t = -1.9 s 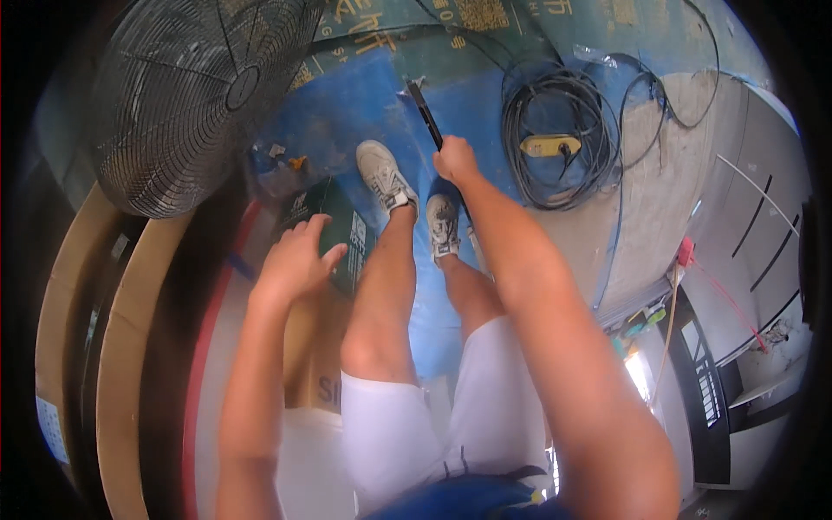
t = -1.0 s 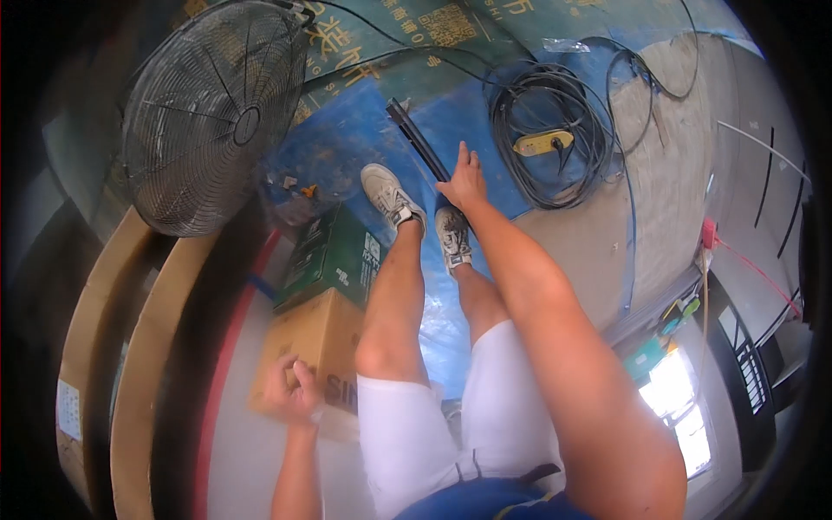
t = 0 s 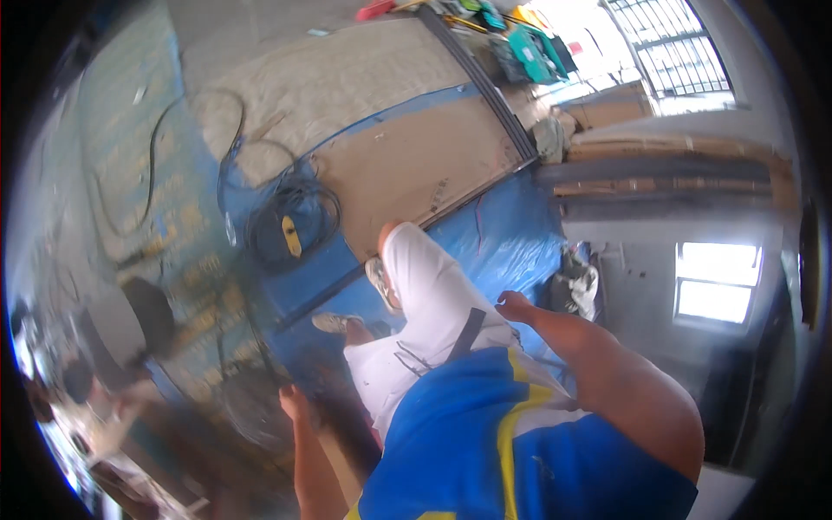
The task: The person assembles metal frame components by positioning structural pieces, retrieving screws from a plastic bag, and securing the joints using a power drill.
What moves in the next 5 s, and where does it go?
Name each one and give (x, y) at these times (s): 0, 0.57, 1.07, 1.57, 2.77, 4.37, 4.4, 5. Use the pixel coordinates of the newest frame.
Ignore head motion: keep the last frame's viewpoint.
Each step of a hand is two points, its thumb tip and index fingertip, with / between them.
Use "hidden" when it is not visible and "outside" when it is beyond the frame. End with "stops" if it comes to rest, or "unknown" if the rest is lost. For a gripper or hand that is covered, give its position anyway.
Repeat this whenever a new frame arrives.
green woven sack: (553, 135) (553, 135) (553, 135) (553, 135) (553, 135) (560, 126) (563, 124) (559, 117)
left hand: (293, 383)/(291, 386) (297, 258)/(293, 255) (260, 162)/(254, 163) (378, 75)/(374, 73) (565, 115)/(560, 118) (558, 113)/(555, 117) (561, 110)/(558, 113) (557, 109)/(551, 112)
right hand: (495, 308)/(499, 302) (462, 266)/(466, 271) (473, 174)/(472, 175) (492, 222)/(490, 228) (557, 154)/(558, 161) (568, 135)/(565, 138) (571, 132)/(567, 134) (572, 124)/(565, 126)

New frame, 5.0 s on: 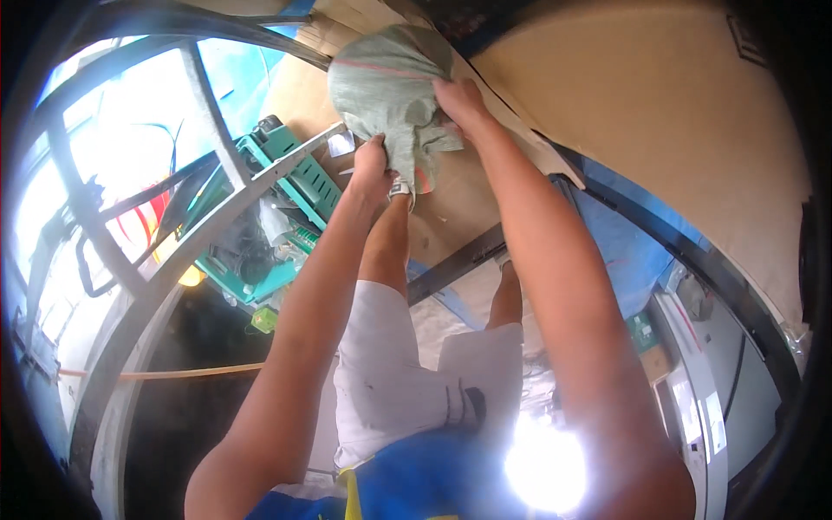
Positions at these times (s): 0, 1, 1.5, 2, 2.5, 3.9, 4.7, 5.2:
green woven sack: (390, 91) (471, 257) stops
cordless power drill: hidden hidden hidden (365, 371) (365, 371) (354, 262) (449, 221) (449, 221)
clear plastic bag of hardware: hidden hidden hidden hidden hidden (300, 253) (425, 285) (480, 276)
left hand: (387, 131)/(395, 131) (470, 393)/(465, 389) (448, 369)/(443, 361) (467, 408)/(492, 386) (455, 390)/(457, 381) (294, 261)/(291, 256) (421, 293)/(422, 284) (463, 275)/(461, 269)
right hand: (429, 83)/(438, 95) (631, 292)/(629, 289) (610, 343)/(610, 335) (510, 437)/(504, 425) (576, 325)/(580, 311) (350, 243)/(341, 235) (429, 273)/(430, 261) (480, 286)/(484, 279)

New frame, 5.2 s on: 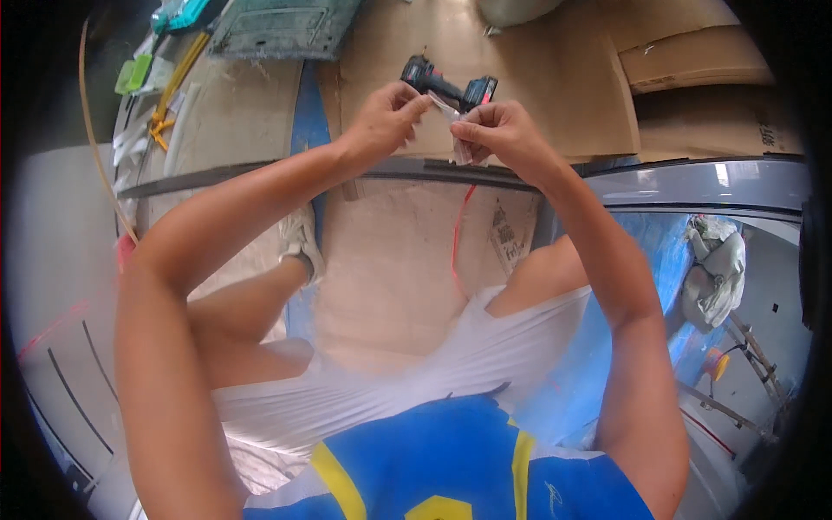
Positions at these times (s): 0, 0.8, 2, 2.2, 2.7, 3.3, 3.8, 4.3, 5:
clear plastic bag of hardware: (458, 130) (424, 206) (450, 199) (452, 175) (492, 172) (530, 172) (527, 166) (512, 158) (413, 157)
small clear plastic packet: hidden hidden hidden hidden hidden hidden (567, 153) (578, 142) (414, 72)
left hand: (434, 103)/(428, 110) (427, 203)/(428, 213) (452, 183)/(446, 200) (417, 182)/(404, 193) (448, 136)/(478, 158) (494, 129)/(516, 148) (483, 132)/(517, 138) (470, 135)/(508, 136) (378, 144)/(400, 140)
right hand: (453, 129)/(458, 143) (424, 216)/(428, 225) (465, 189)/(460, 199) (490, 183)/(491, 195) (532, 175)/(537, 187) (552, 182)/(550, 180) (578, 150)/(569, 155) (615, 128)/(591, 137) (455, 70)/(437, 72)

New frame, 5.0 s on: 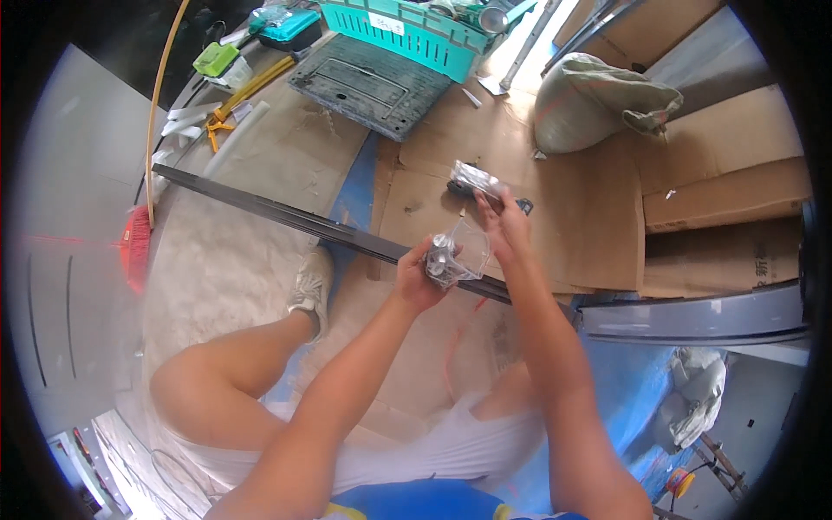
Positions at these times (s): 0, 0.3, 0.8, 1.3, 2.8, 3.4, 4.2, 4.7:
clear plastic bag of hardware: (454, 257) (429, 235) (474, 230) (488, 234) (500, 194) (501, 145) (507, 130) (502, 134)
small clear plastic packet: (476, 179) (432, 100) (398, 89) stops
left hand: (427, 236)/(447, 238) (396, 221)/(420, 220) (439, 204)/(469, 204) (465, 212)/(491, 212) (489, 157)/(513, 176) (481, 104)/(516, 131) (474, 102)/(506, 118) (463, 102)/(500, 115)
right hand: (509, 188)/(493, 185) (468, 99)/(452, 110) (496, 235)/(490, 230) (495, 243)/(492, 235) (511, 209)/(515, 191) (496, 149)/(503, 144) (517, 122)/(512, 124) (517, 125)/(512, 121)

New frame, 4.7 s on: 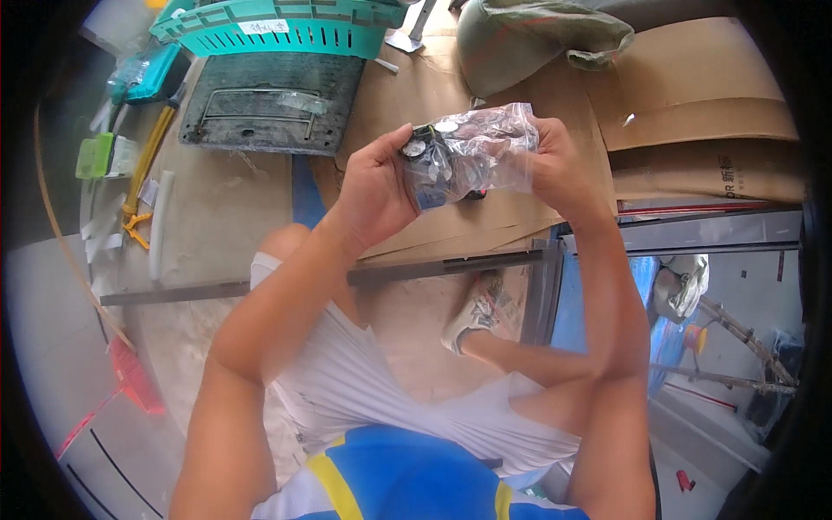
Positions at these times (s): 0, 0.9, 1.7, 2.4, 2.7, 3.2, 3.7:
clear plastic bag of hardware: (468, 156) (457, 152) (491, 271) (476, 216) (485, 208) (480, 209) (490, 207)
small metal screws: hidden (556, 101) (413, 209) hidden hidden hidden hidden
left hand: (408, 124)/(455, 126) (401, 132)/(445, 131) (446, 223)/(474, 236) (422, 178)/(464, 183) (433, 166)/(470, 167) (441, 169)/(475, 172) (448, 172)/(481, 178)
right hand: (487, 146)/(476, 136) (552, 118)/(546, 112) (419, 204)/(418, 204) (540, 155)/(539, 151) (507, 205)/(495, 191) (484, 207)/(473, 190) (490, 200)/(487, 184)

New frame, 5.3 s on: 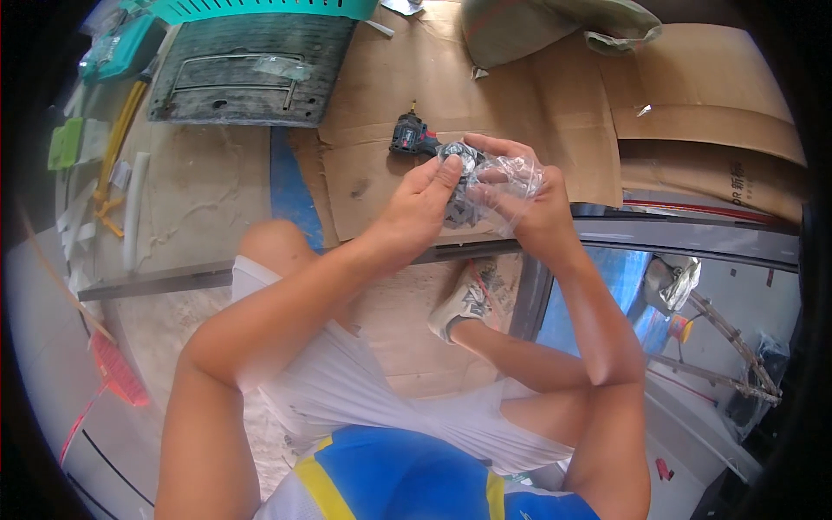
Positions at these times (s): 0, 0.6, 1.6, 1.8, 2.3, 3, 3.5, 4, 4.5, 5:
cordless power drill: (426, 140) (426, 140) (426, 140) (426, 140) (426, 140) (426, 140) (426, 140) (452, 154) (501, 157) (613, 304)
clear plastic bag of hardware: (486, 185) (458, 158) (263, 86) stops
small metal screws: hidden (504, 134) (518, 146) (548, 158) (475, 178) (122, 242) hidden hidden hidden hidden
left hand: (453, 156)/(482, 170) (413, 119)/(449, 127) (517, 95)/(530, 130) (555, 124)/(574, 162) (468, 151)/(480, 155) (126, 233)/(128, 234) (217, 187)/(201, 169) (337, 234)/(337, 219) (394, 204)/(394, 193) (496, 248)/(509, 226)
right hand: (475, 191)/(475, 147) (507, 147)/(507, 128) (532, 153)/(530, 149) (555, 169)/(555, 160) (502, 207)/(511, 179) (488, 229)/(492, 225) (509, 242)/(512, 236) (457, 158)/(462, 141) (466, 160)/(467, 140) (568, 299)/(582, 285)

